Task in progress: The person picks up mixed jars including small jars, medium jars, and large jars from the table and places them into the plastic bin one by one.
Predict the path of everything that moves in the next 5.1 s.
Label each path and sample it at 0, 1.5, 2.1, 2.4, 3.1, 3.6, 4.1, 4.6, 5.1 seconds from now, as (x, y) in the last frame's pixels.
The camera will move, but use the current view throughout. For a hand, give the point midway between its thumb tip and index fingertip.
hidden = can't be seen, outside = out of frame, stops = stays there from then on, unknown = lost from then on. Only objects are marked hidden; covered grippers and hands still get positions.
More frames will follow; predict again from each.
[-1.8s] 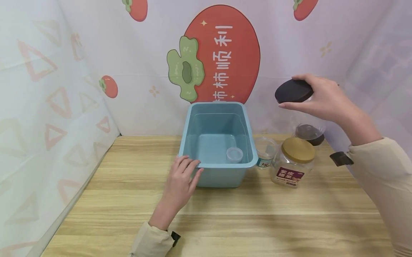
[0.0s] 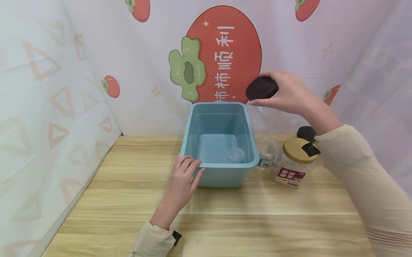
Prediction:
tall clear jar with black lid: (276, 110) (250, 111) (241, 112) (237, 114) (229, 116) (225, 119) (222, 121) (220, 123) (218, 126)
right hand: (256, 88) (231, 92) (222, 95) (218, 97) (211, 102) (207, 106) (204, 109) (202, 112) (199, 114)

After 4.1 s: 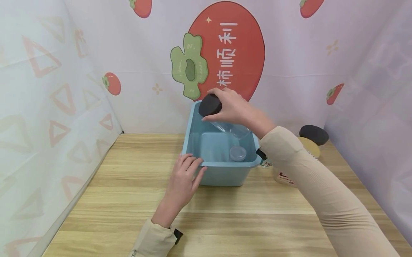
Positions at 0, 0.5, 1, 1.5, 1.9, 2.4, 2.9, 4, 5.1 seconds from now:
tall clear jar with black lid: (227, 120) (224, 122) (221, 125) (221, 127) (221, 148) stops
right hand: (206, 107) (204, 110) (201, 113) (202, 114) (203, 112) (210, 111) (216, 112) (233, 118) (245, 128)

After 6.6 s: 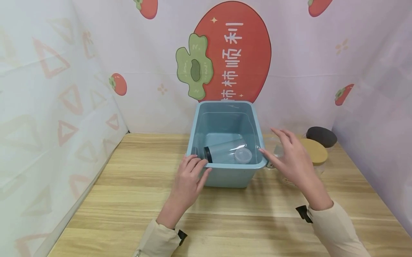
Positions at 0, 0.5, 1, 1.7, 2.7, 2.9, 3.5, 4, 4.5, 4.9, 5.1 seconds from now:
large jar with gold lid and purple label: (312, 160) (312, 160) (312, 160) (312, 160) (312, 160) (312, 160) (312, 160) (312, 160) (312, 160) (300, 163) (300, 163)
right hand: (267, 141) (271, 145) (280, 147) (291, 148) (304, 149) (305, 149) (307, 149) (306, 149) (307, 149) stops

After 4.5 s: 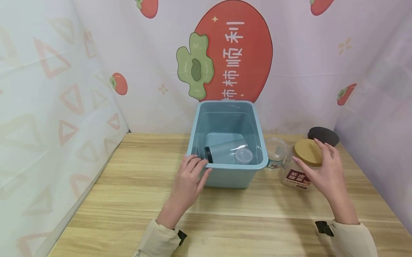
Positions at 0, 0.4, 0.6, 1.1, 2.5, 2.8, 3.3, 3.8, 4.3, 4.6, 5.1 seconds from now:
large jar with gold lid and purple label: (303, 165) (302, 165) (302, 165) (302, 164) (305, 166) (306, 165) (306, 165) (307, 164) (312, 164) (313, 161) (312, 158)
right hand: (309, 149) (311, 149) (310, 148) (310, 149) (308, 149) (308, 149) (306, 148) (304, 146) (305, 146) (304, 142) (301, 141)

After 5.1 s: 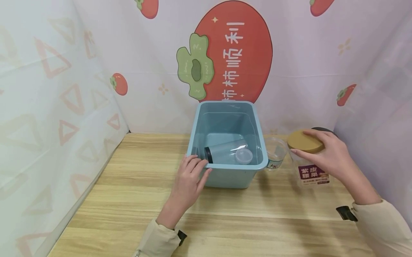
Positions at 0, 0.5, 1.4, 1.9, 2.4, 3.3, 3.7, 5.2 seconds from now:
large jar with gold lid and purple label: (310, 159) (310, 157) (312, 153) (312, 150) (311, 148) (311, 143) (309, 140) (293, 130)
right hand: (301, 142) (300, 140) (301, 135) (301, 132) (299, 131) (297, 126) (295, 122) (285, 116)

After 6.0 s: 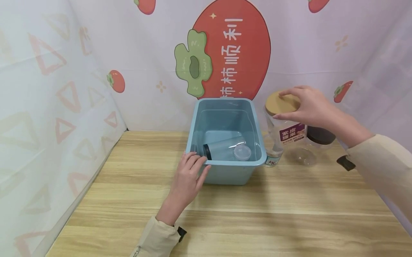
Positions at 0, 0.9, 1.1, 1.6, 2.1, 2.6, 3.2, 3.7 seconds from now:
large jar with gold lid and purple label: (287, 121) (286, 116) (285, 115) (283, 111) (279, 108) (277, 105) (272, 103) (266, 101)
right hand: (279, 106) (276, 98) (275, 97) (274, 93) (270, 89) (268, 86) (262, 84) (256, 82)

